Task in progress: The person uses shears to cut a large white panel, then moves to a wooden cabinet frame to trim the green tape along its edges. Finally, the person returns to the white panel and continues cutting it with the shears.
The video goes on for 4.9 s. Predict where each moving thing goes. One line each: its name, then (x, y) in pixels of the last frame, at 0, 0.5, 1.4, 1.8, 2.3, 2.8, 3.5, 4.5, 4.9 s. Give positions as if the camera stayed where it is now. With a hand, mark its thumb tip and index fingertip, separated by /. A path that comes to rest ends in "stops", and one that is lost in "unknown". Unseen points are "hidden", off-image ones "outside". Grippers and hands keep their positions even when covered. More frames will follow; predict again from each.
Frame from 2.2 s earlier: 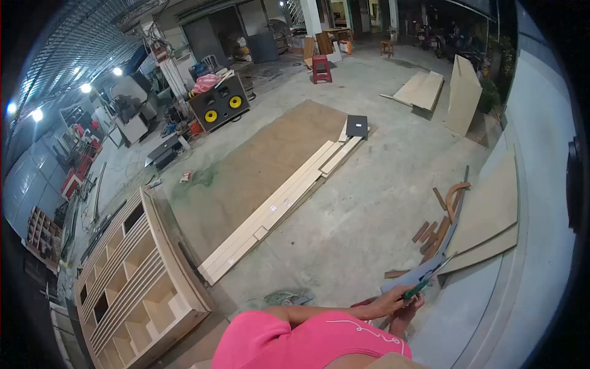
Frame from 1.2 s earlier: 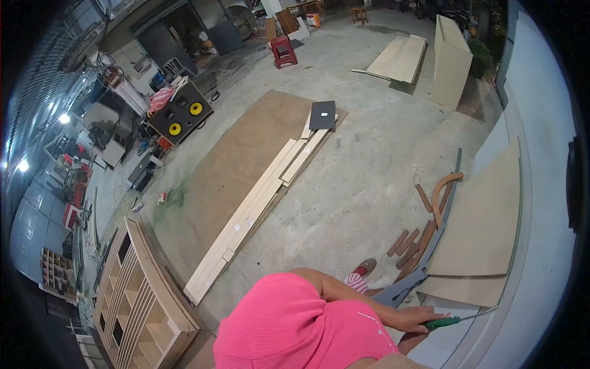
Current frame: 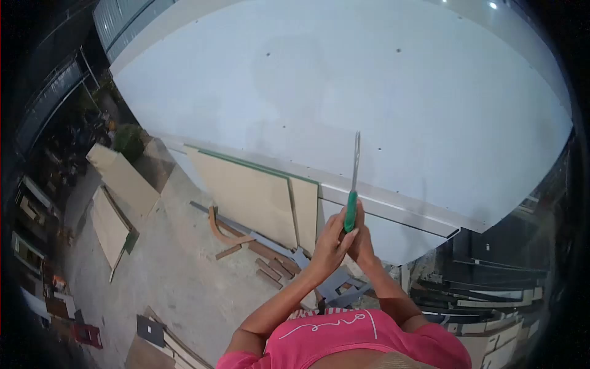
green-handled tool with long bent metal tip: (352, 202) (410, 114) (526, 114) (501, 132) (204, 198) (119, 205) (126, 146) hidden hidden
left hand: (355, 233)/(349, 207) (419, 151)/(413, 139) (518, 146)/(518, 120) (490, 149)/(484, 131) (255, 205)/(233, 185) (152, 220)/(131, 206) (136, 151)/(132, 142) (129, 129)/(128, 120) (131, 129)/(129, 118)
right hand: (340, 229)/(357, 201) (400, 150)/(413, 135) (508, 134)/(505, 122) (314, 211)/(307, 209) (137, 311)/(136, 311) (107, 304)/(107, 304) (102, 226)/(102, 228) (110, 192)/(110, 194) (115, 188)/(116, 190)

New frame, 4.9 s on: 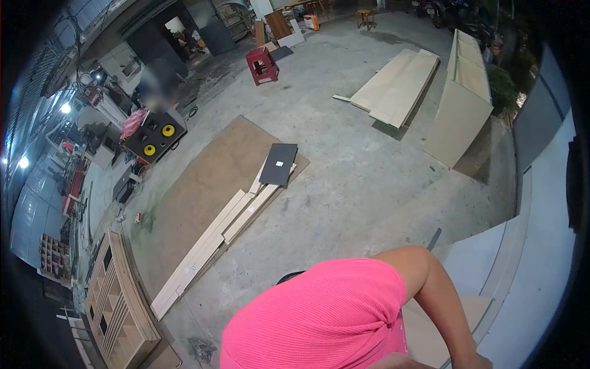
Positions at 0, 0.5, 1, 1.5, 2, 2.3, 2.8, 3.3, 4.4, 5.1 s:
right hand: (427, 224)/(425, 219) (445, 328)/(446, 322) unknown

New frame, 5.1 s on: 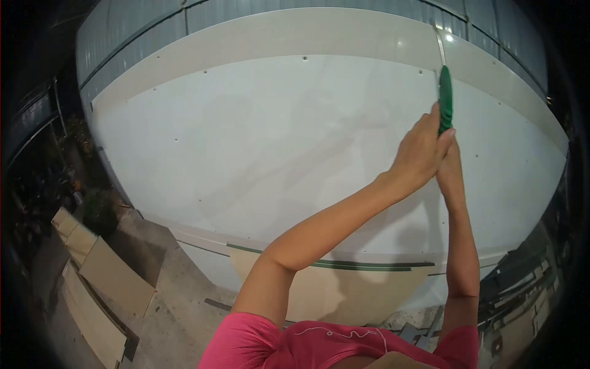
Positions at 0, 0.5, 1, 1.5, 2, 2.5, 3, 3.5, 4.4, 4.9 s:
green-handled tool with long bent metal tip: (445, 89) (224, 114) (199, 125) (155, 96) (152, 102) (150, 135) (159, 143) (184, 241) (174, 275) (183, 232)
left hand: (449, 135)/(440, 109) (228, 139)/(232, 134) (198, 152)/(201, 142) (165, 117)/(168, 115) (154, 123)/(157, 123) (147, 157)/(152, 149) (160, 165)/(158, 153) (183, 258)/(186, 246) (167, 292)/(171, 283) (174, 245)/(180, 240)
right hand: (431, 133)/(433, 118) (237, 155)/(242, 133) (203, 161)/(212, 147) (159, 136)/(164, 122) (161, 126)/(168, 128) (161, 162)/(165, 146) (162, 168)/(168, 166) (190, 265)/(190, 256) (170, 299)/(179, 288) (176, 254)/(185, 248)

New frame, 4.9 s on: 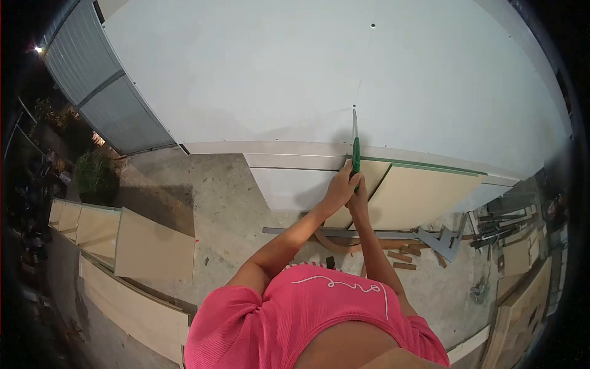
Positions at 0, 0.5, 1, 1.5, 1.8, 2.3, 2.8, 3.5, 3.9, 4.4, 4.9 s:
green-handled tool with long bent metal tip: (356, 152) (346, 155) (245, 15) outside (206, 3) (155, 24) (210, 35) (219, 188) (155, 147) (149, 125) (139, 98)
left hand: (358, 172)/(353, 164) (348, 178)/(344, 169) (247, 50)/(245, 32) (248, 25)/(248, 11) (210, 33)/(206, 17) (160, 40)/(162, 34) (192, 80)/(187, 67) (205, 212)/(202, 185) (154, 166)/(157, 154) (147, 137)/(148, 125) (138, 113)/(135, 98)
right hand: (344, 185)/(351, 173) (337, 185)/(341, 179) (245, 62)/(258, 40) (251, 42)/(260, 26) (211, 44)/(222, 26) (171, 52)/(179, 34) (240, 97)/(243, 83) (216, 207)/(228, 199) (152, 164)/(158, 149) (145, 135)/(155, 127) (136, 112)/(140, 96)

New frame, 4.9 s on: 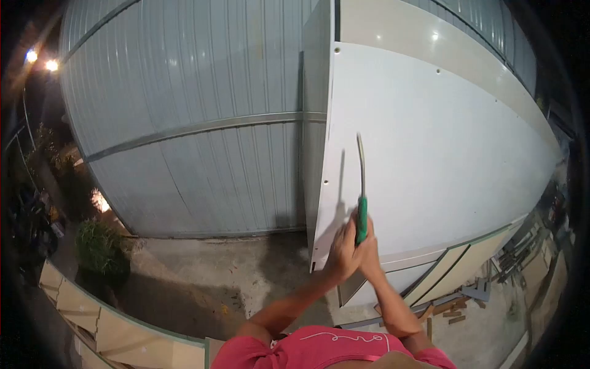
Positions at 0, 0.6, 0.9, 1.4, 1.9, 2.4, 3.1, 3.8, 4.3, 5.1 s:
green-handled tool with long bent metal tip: (362, 213) (362, 138) (399, 157) (409, 241) (334, 292) (334, 295) (438, 320) (482, 290) (480, 254) (496, 249)
left hand: (365, 237)/(356, 212) (373, 174)/(360, 151) (395, 202)/(372, 158) (387, 270)/(383, 239) (336, 309)/(328, 289) (338, 312)/(328, 295) (435, 335)/(438, 321) (481, 304)/(479, 295) (482, 265)/(476, 257) (499, 260)/(494, 253)
right hand: (348, 234)/(358, 210) (354, 179)/(363, 155) (360, 197)/(364, 180) (357, 265)/(361, 250) (325, 311)/(324, 308) (323, 318)/(323, 311) (421, 335)/(426, 326) (473, 306)/(474, 300) (476, 269)/(476, 263) (492, 264)/(489, 260)

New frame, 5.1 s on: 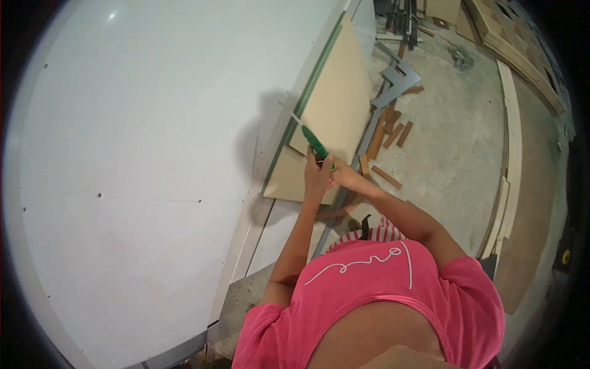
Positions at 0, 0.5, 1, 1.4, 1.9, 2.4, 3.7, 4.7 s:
green-handled tool with long bent metal tip: (313, 140) outside outside outside outside outside (420, 16) hidden
left hand: (329, 159)/(314, 148) (372, 2)/outside outside outside outside outside (435, 21)/(423, 19) unknown
right hand: (322, 175)/(318, 165) (362, 12)/(353, 12) outside outside outside outside (430, 33)/(424, 25) unknown

